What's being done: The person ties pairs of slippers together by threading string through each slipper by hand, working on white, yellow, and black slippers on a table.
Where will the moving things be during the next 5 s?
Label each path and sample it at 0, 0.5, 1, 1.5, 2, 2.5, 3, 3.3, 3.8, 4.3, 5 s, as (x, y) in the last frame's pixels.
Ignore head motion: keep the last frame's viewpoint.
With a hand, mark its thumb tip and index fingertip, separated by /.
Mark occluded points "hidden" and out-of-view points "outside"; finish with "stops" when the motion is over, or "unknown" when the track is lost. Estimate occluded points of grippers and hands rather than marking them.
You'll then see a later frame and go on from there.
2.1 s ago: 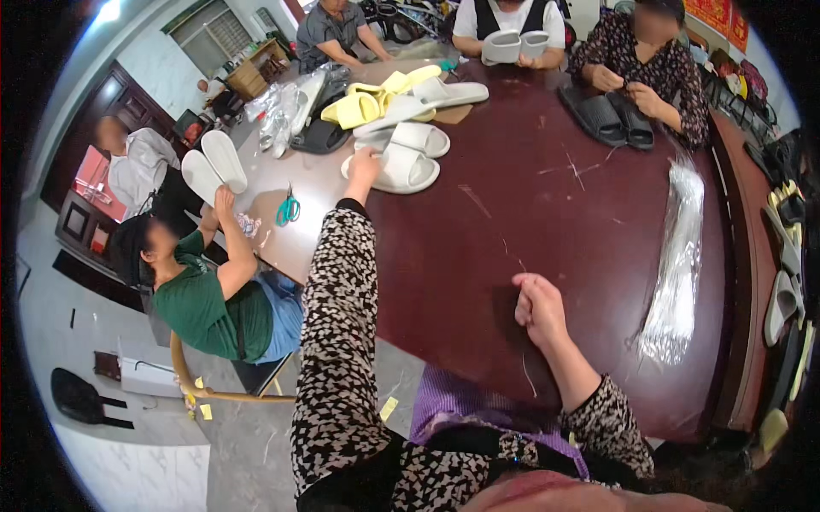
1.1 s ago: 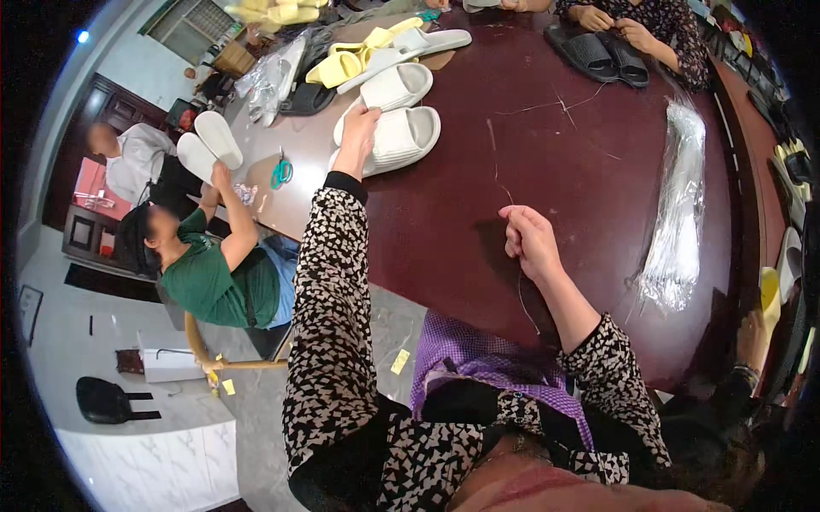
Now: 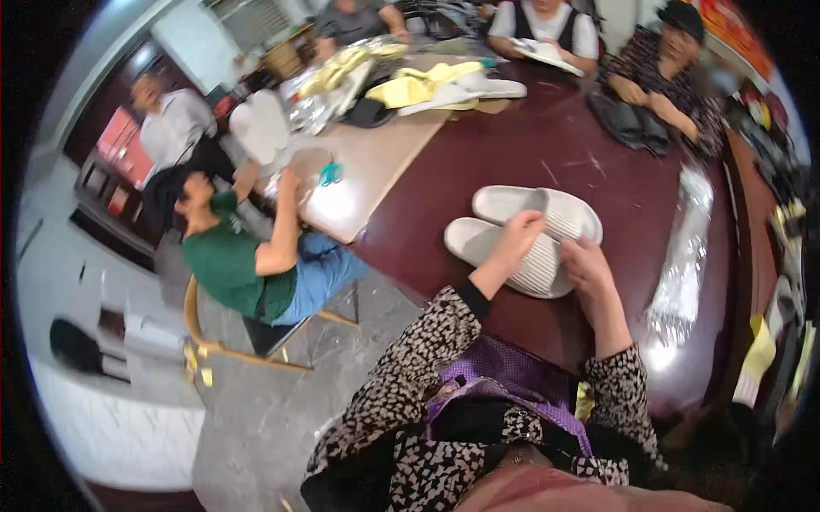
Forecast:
pair of white ribbed slippers: (525, 237) (386, 205) (753, 178) hidden hidden hidden hidden hidden hidden hidden hidden
pair of white ribbed slippers: (260, 127) (260, 127) (260, 127) (260, 127) (260, 127) (260, 127) (260, 127) (260, 127) (260, 127) (260, 127) (488, 220)
thin white plastic string: (561, 243) hidden hidden hidden (535, 286) (564, 330) (570, 334) (578, 312) (502, 256) (535, 253) (549, 315)
left hand: (540, 222)/(540, 217) (327, 353)/(315, 344) (415, 262)/(414, 253) (492, 263)/(494, 256) (512, 282)/(516, 277) (569, 316)/(570, 320) (539, 290)/(540, 294) (478, 264)/(480, 267) (491, 281)/(493, 287) (437, 221)/(433, 211) (484, 214)/(471, 202)
right hand: (561, 244)/(558, 241) (411, 178)/(414, 178) (758, 179)/(758, 176) (548, 255)/(542, 255) (539, 293)/(529, 301) (566, 336)/(557, 344) (595, 343)/(589, 350) (601, 302)/(591, 314) (504, 248)/(493, 257) (535, 253)/(528, 263) (552, 316)/(545, 324)

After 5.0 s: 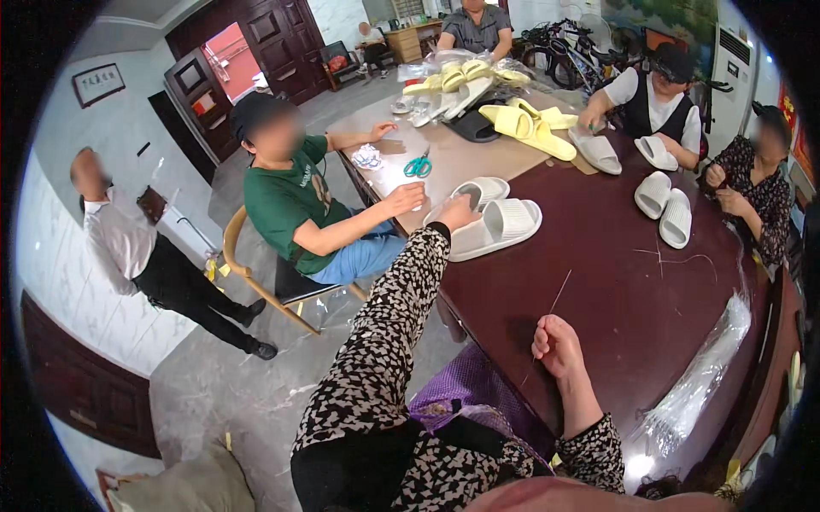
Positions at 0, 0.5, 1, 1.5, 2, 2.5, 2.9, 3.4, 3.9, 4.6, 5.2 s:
pair of white ribbed slippers: (487, 220) (519, 230) (573, 285) (590, 287) (590, 287) (590, 287) (590, 287) (590, 287) (590, 287) (590, 287) (585, 292)
thin white plastic string: (548, 315) (559, 311) (572, 323) (671, 250) (645, 244) (579, 315) (585, 325) (581, 343) (599, 327) (596, 314) (593, 287)
left hand: (483, 214)/(470, 203) (523, 224)/(514, 217) (576, 284)/(565, 274) (577, 256)/(579, 257) (588, 269)/(591, 259) (563, 280)/(570, 283) (567, 317)/(573, 311) (570, 355)/(575, 348) (583, 348)/(585, 342) (584, 315)/(585, 320) (581, 273)/(583, 278)
right hand: (551, 316)/(545, 324) (561, 313)/(554, 321) (581, 321)/(572, 332) (696, 255)/(695, 248) (682, 232)/(674, 222) (606, 307)/(596, 311) (604, 320)/(595, 325) (594, 316)/(587, 319) (604, 302)/(599, 308) (609, 295)/(604, 300) (607, 286)/(603, 293)

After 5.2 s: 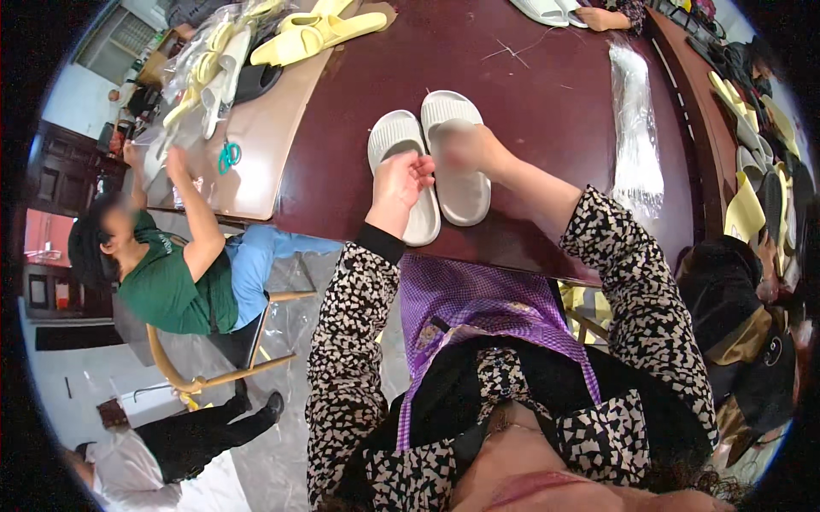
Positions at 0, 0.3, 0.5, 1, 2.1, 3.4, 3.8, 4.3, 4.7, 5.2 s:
pair of white ribbed slippers: (429, 166) (428, 162) (428, 162) (428, 162) (423, 164) (456, 224) (456, 233) stops
thin white plastic string: (433, 156) (437, 147) (438, 145) (450, 134) (390, 123) (398, 133) (408, 138) (403, 132) (405, 138) (399, 134)
left hand: (412, 152)/(416, 155) (412, 148)/(414, 151) (412, 145)/(412, 147) (411, 145)/(414, 146) (403, 146)/(408, 144) (392, 136)/(401, 133) (400, 138)/(409, 138) (393, 144)/(400, 135) (404, 146)/(410, 141) (392, 144)/(394, 142)
right hand: (447, 146)/(448, 154) (457, 145)/(452, 141) (468, 141)/(460, 133) (475, 94)/(479, 103) (374, 109)/(378, 111) (402, 131)/(410, 137) (409, 138)/(417, 145) (410, 135)/(410, 142) (409, 128)/(409, 132) (408, 129)/(405, 131)

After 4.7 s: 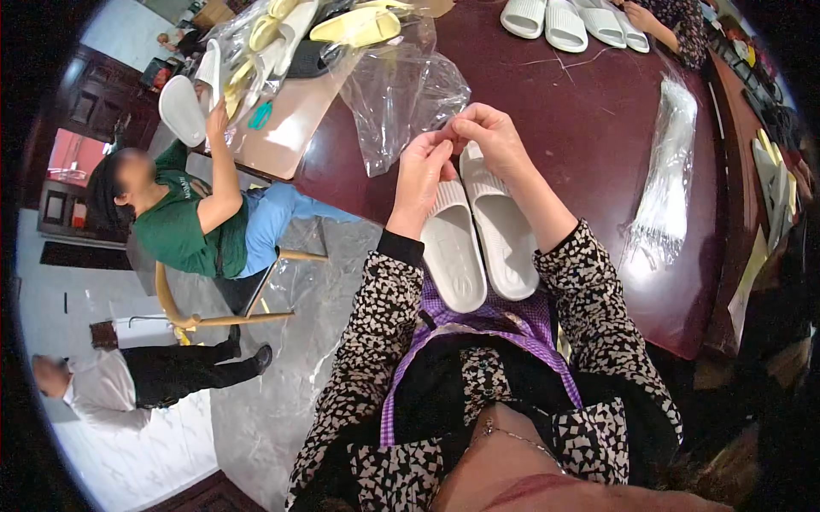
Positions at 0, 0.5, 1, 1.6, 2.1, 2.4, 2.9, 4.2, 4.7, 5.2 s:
thin white plastic string: (450, 132) (445, 127) (437, 134) (436, 142) (447, 132) stops
left hand: (447, 140)/(453, 136) (435, 135)/(438, 133) (428, 137)/(433, 137) (424, 140)/(430, 140) (435, 137)/(439, 138) (436, 137)/(441, 140) (437, 136)/(441, 140) (437, 133)/(440, 135) (429, 129)/(433, 130) (440, 132)/(442, 134)
right hand: (455, 123)/(454, 127) (454, 124)/(451, 125) (445, 137)/(442, 133) (444, 146)/(443, 141) (451, 136)/(451, 137) stops

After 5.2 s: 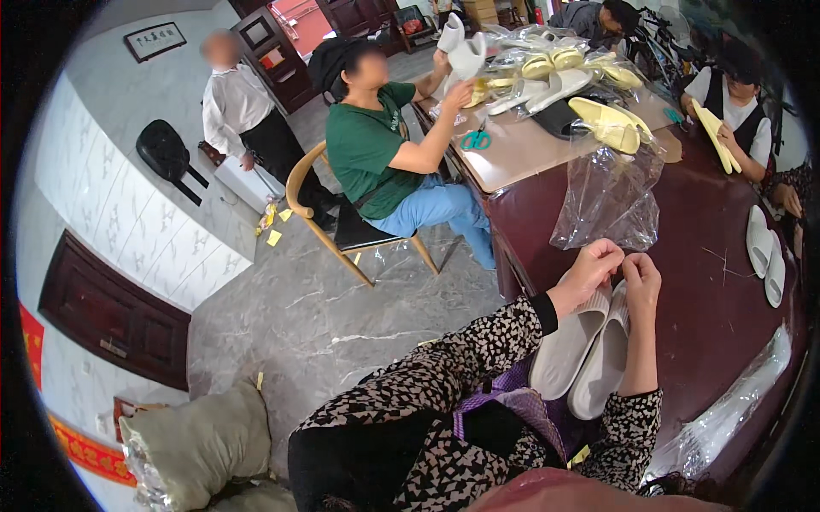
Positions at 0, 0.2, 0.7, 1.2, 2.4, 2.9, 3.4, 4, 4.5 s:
pair of white ribbed slippers: (584, 346) (584, 346) (584, 346) (596, 323) hidden hidden hidden hidden hidden
left hand: (620, 254)/(620, 257) (620, 253)/(620, 255) (601, 243)/(602, 240) (562, 254)/(563, 249) (570, 256)/(572, 250) (565, 259)/(566, 252) (543, 110)/(605, 105) (567, 72)/(633, 57) (566, 38)/(623, 29)
right hand: (627, 261)/(625, 264) (628, 258)/(625, 261) (645, 254)/(642, 255) (605, 330)/(616, 328) unknown

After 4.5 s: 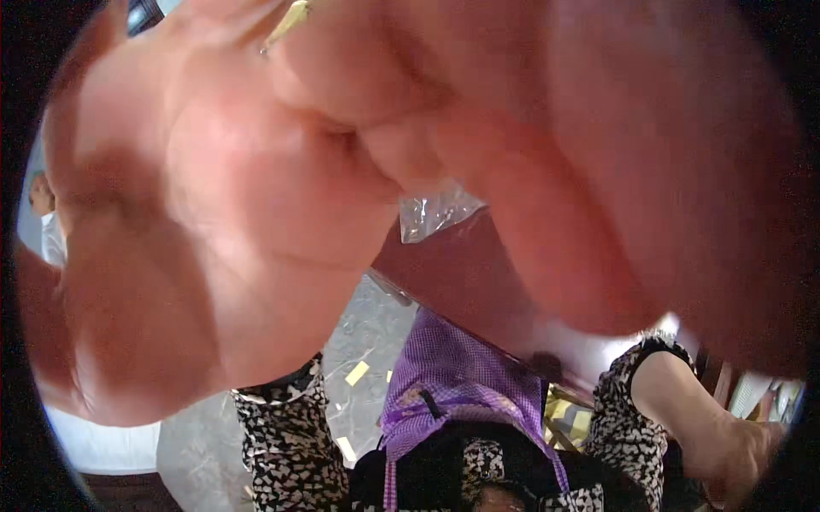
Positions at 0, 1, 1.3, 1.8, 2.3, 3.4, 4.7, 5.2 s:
pair of white slippers: (399, 210) (399, 210) (399, 210) (399, 210) (399, 210) (399, 210) (393, 199) (360, 155)
clear plastic bag: hidden (511, 170) (542, 162) (535, 67) outside (313, 59) hidden hidden
left hand: (135, 239)/(239, 71) (451, 286)/(443, 256) (473, 282)/(466, 256) (355, 235)/(347, 219) (328, 187)/(328, 186) (331, 186)/(330, 186) (388, 185)/(381, 185) (414, 236)/(420, 224)

